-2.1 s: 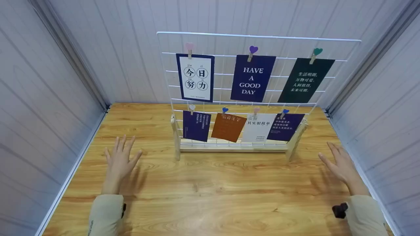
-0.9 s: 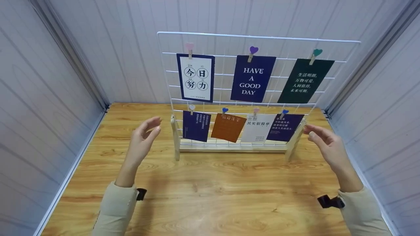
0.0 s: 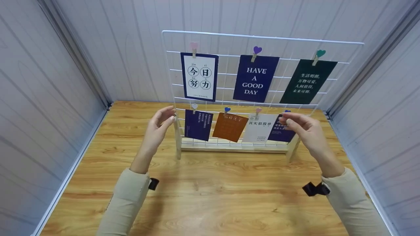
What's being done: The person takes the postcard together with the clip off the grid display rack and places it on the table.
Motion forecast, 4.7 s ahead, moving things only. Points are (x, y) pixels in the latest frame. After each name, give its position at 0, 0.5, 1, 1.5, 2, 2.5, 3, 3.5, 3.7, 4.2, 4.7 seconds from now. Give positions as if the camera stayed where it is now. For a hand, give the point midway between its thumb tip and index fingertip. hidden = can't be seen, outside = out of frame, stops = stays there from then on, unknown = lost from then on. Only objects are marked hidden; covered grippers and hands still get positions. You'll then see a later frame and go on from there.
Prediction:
left hand: (171, 111) (175, 106) (174, 102) (175, 99) (177, 96) (179, 94) (181, 92) stops
right hand: (283, 117) (266, 107) (247, 99) (231, 84) (216, 67) (204, 53) (197, 50) (193, 49) (193, 48) stops

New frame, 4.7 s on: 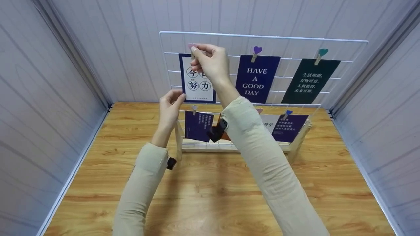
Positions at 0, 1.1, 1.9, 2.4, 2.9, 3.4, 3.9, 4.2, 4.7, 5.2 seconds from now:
white postcard with blue border: (198, 79) (199, 79) (200, 81) (198, 83) (193, 87) (191, 89) (178, 93) (163, 94) (144, 102) (130, 114)
pink heart clip: (192, 49) (193, 49) (194, 47) (190, 55) (203, 72) (223, 86) (245, 93) (264, 97) (290, 112) (315, 127)
left hand: (183, 93) (183, 93) (183, 94) (181, 95) (176, 100) (173, 104) (161, 107) (149, 109) (131, 117) (117, 128)
right hand: (190, 46) (189, 44) (189, 41) (188, 49) (199, 67) (220, 81) (244, 88) (263, 92) (289, 107) (314, 122)

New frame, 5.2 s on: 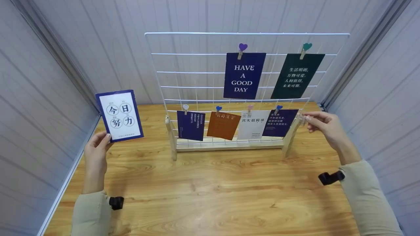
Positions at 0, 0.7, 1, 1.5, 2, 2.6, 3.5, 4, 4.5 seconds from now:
white postcard with blue border: (120, 116) (115, 141) (111, 151) (109, 161) (107, 167) (109, 173) (110, 177) stops
pink heart clip: (304, 120) (324, 136) (329, 146) (338, 161) (342, 172) (344, 176) (344, 178) stops
left hand: (109, 131) (101, 155) (97, 163) (93, 172) (93, 179) (93, 185) (88, 187) (85, 181) (92, 155)
right hand: (303, 116) (322, 133) (327, 142) (334, 157) (341, 169) (342, 172) (344, 175) (346, 175) (345, 165)

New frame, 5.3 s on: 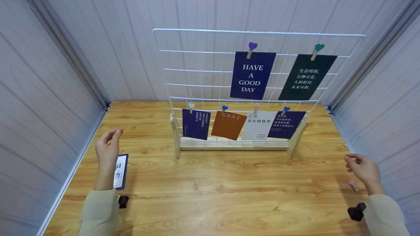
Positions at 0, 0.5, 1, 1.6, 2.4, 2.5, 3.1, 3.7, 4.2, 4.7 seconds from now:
left hand: (117, 129) (127, 128) (138, 128) (152, 129) (175, 132) (177, 132) (190, 131) (199, 130) (205, 125) (212, 121)
right hand: (343, 154) (339, 147) (326, 144) (311, 142) (293, 141) (291, 140) (282, 135) (270, 128) (266, 121) (264, 113)

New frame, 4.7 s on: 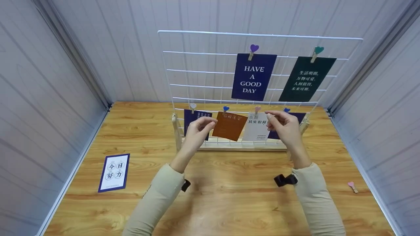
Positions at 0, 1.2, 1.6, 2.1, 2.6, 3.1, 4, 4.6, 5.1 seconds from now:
left hand: (213, 121) (221, 103) (222, 98) (225, 92) (226, 86) (231, 82) (235, 84) stops
right hand: (265, 114) (261, 79) (259, 69) (259, 57) (255, 50) (253, 49) (253, 44) stops

